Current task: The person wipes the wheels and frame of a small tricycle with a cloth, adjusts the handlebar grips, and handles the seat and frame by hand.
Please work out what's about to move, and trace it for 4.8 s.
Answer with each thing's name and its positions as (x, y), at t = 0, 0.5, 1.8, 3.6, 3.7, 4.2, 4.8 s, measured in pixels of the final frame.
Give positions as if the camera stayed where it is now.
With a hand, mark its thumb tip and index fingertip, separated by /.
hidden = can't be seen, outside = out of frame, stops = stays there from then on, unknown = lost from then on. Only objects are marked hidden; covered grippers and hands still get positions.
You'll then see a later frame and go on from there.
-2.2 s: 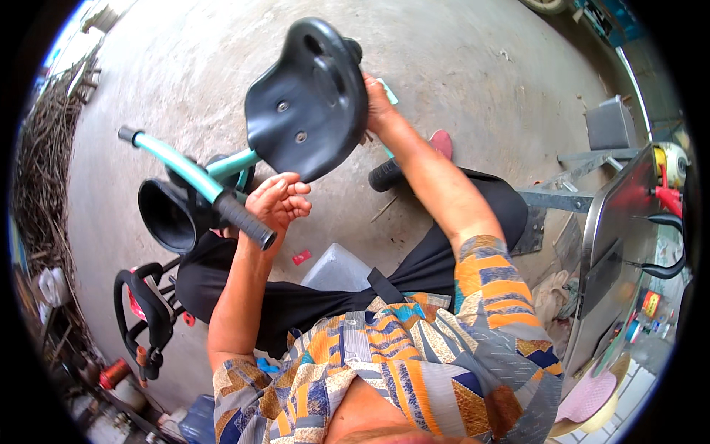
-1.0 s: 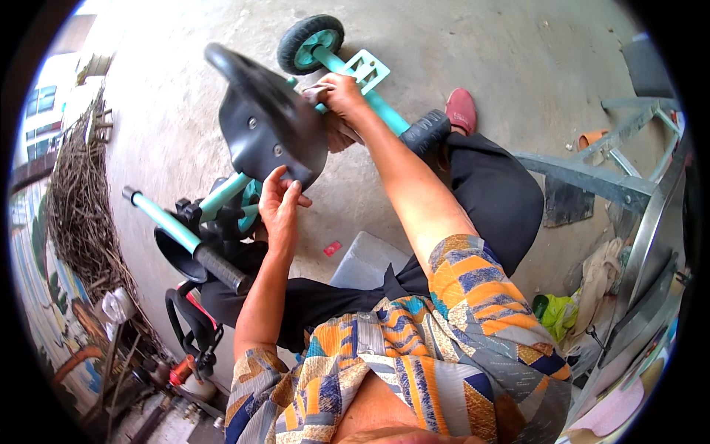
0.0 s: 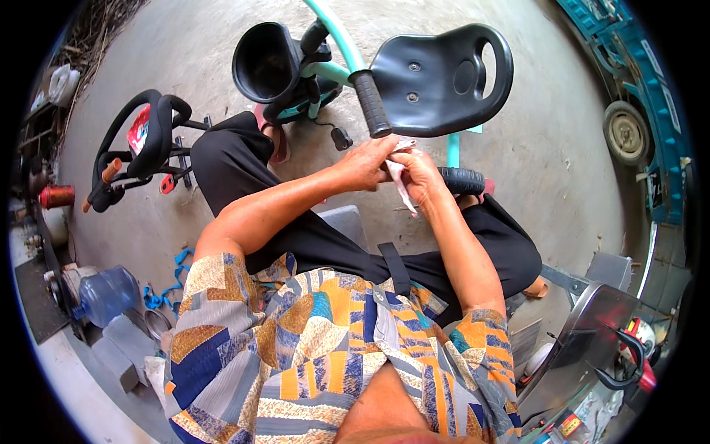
pink and white patterned cloth: (399, 172) (328, 100) (306, 115) (380, 187) (398, 186) (366, 118) (387, 119)
left hand: (391, 177)/(400, 147) (333, 90)/(344, 95) (283, 101)/(298, 86) (360, 172)/(370, 165) (357, 191)/(366, 185) (313, 60)/(304, 53) (375, 94)/(385, 84)
right hand: (391, 151)/(386, 145) (413, 91)/(399, 99) (384, 95)/(349, 111) (394, 160)/(387, 147) (399, 172)/(393, 160) (397, 90)/(390, 81) (415, 74)/(405, 66)

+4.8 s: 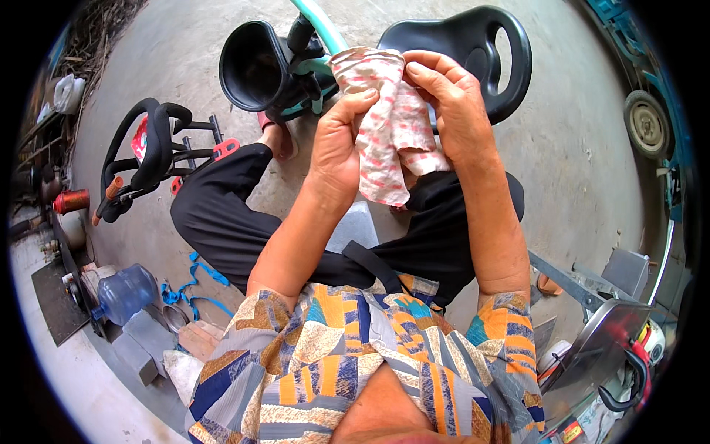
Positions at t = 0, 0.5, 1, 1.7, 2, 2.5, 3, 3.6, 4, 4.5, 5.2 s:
teal and black tricycle: (361, 61) (352, 61) (341, 58) (328, 64) (317, 65) (319, 58) (331, 56) (326, 58) (341, 47) (350, 53) (349, 60)
pink and white patterned cloth: (386, 122) (385, 124) (371, 117) (307, 162) (241, 68) (255, 51) (233, 76) (262, 99) outside outside outside
left hand: (370, 95)/(382, 81) (383, 93)/(387, 86) (367, 87)/(387, 100) (295, 161)/(302, 139) (245, 82)/(239, 60) (273, 43)/(276, 30) (229, 69)/(235, 74) (273, 99)/(266, 85) outside outside outside
right hand: (415, 68)/(405, 58) (338, 33)/(332, 48) (318, 38)/(316, 50) (320, 34)/(320, 48) (320, 33)/(321, 47) (319, 36)/(318, 51) (314, 39)/(317, 53) (315, 37)/(317, 52) (314, 43)/(315, 55) (310, 43)/(316, 61) (308, 43)/(313, 61)

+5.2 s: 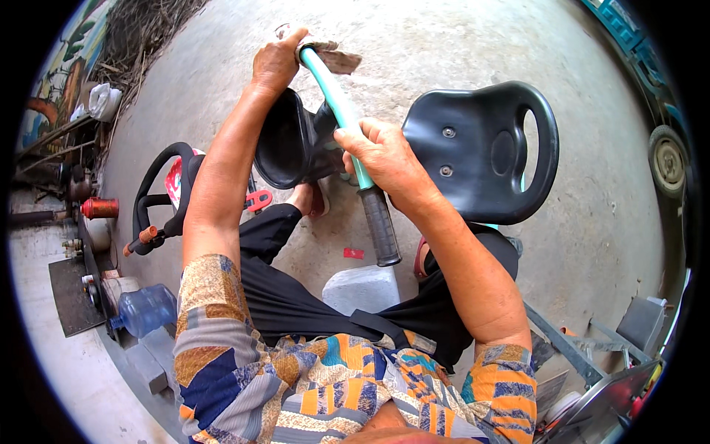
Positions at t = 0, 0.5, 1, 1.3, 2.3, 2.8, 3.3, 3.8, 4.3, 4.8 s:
teal and black tricycle: (379, 148) (381, 148) (380, 149) (377, 152) (365, 162) (359, 158) (357, 145) (340, 148) (360, 149) (409, 157)
pink and white patterned cloth: (322, 55) (282, 54) (338, 63) (344, 68) (307, 182) (306, 184) (304, 186) (303, 188) (317, 165) (314, 138)
left hand: (298, 48)/(307, 35) (279, 48)/(279, 26) (291, 31)/(310, 32) (308, 44)/(315, 44) (294, 175)/(297, 167) (308, 161)/(313, 164) (293, 140)/(299, 142) (297, 162)/(303, 163) (317, 165)/(318, 158) (291, 143)/(295, 141)
right hand: (339, 133)/(344, 150) (336, 134)/(341, 150) (339, 132)/(345, 153) (337, 129)/(339, 143) (349, 120)/(350, 127) (345, 124)/(347, 133) (332, 118)/(336, 129) (328, 121)/(331, 135) (352, 113)/(351, 125) (420, 107)/(411, 117)

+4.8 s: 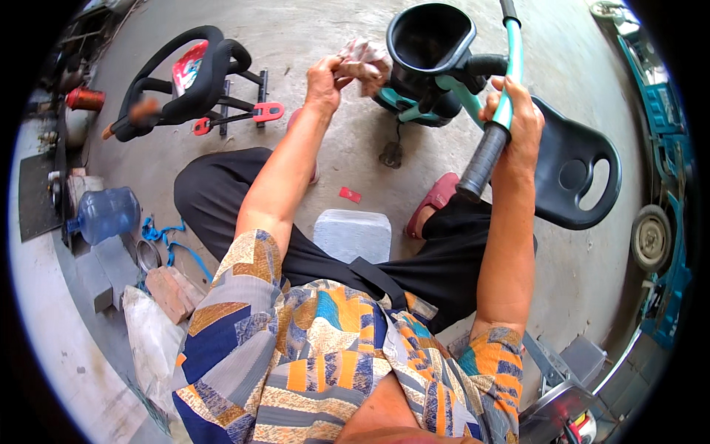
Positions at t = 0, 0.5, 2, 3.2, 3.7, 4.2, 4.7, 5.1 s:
pink and white patterned cloth: (364, 64) (275, 43) (214, 139) (303, 203) (351, 157) (327, 170) (336, 223) (330, 118)
black child seat with red cushion: (191, 80) (191, 80) (226, 58) (280, 98) stops
left hand: (337, 60)/(342, 60) (239, 19)/(248, 16) (193, 109)/(193, 94) (331, 156)/(320, 131) (342, 147)/(336, 122) (311, 175)/(319, 169) (340, 210)/(336, 180) (303, 136)/(313, 105)
right hand: (512, 79)/(495, 82) (512, 80)/(488, 84) (421, 96)/(403, 106) (357, 140)/(353, 152) (358, 169)/(353, 163) (347, 164)/(343, 158) (337, 195)/(342, 200) (356, 172)/(354, 173)

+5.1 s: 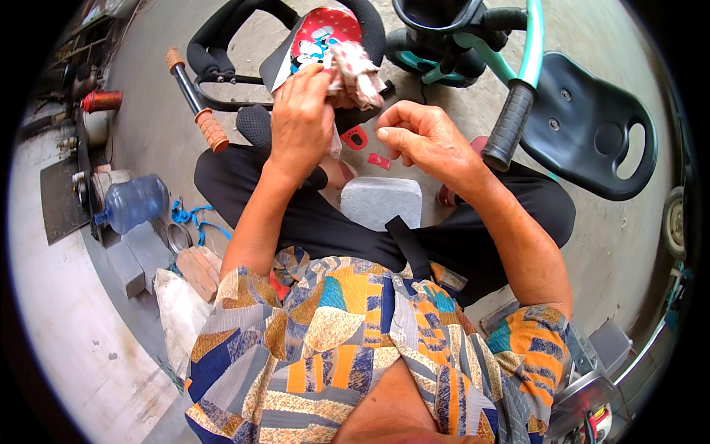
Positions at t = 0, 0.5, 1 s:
pink and white patterned cloth: (349, 80) (348, 104) (355, 104)
left hand: (322, 100)/(330, 68) (384, 89)/(381, 51) (362, 88)/(372, 68)
right hand: (380, 134)/(379, 136) (375, 154)/(378, 150) (390, 154)/(387, 147)

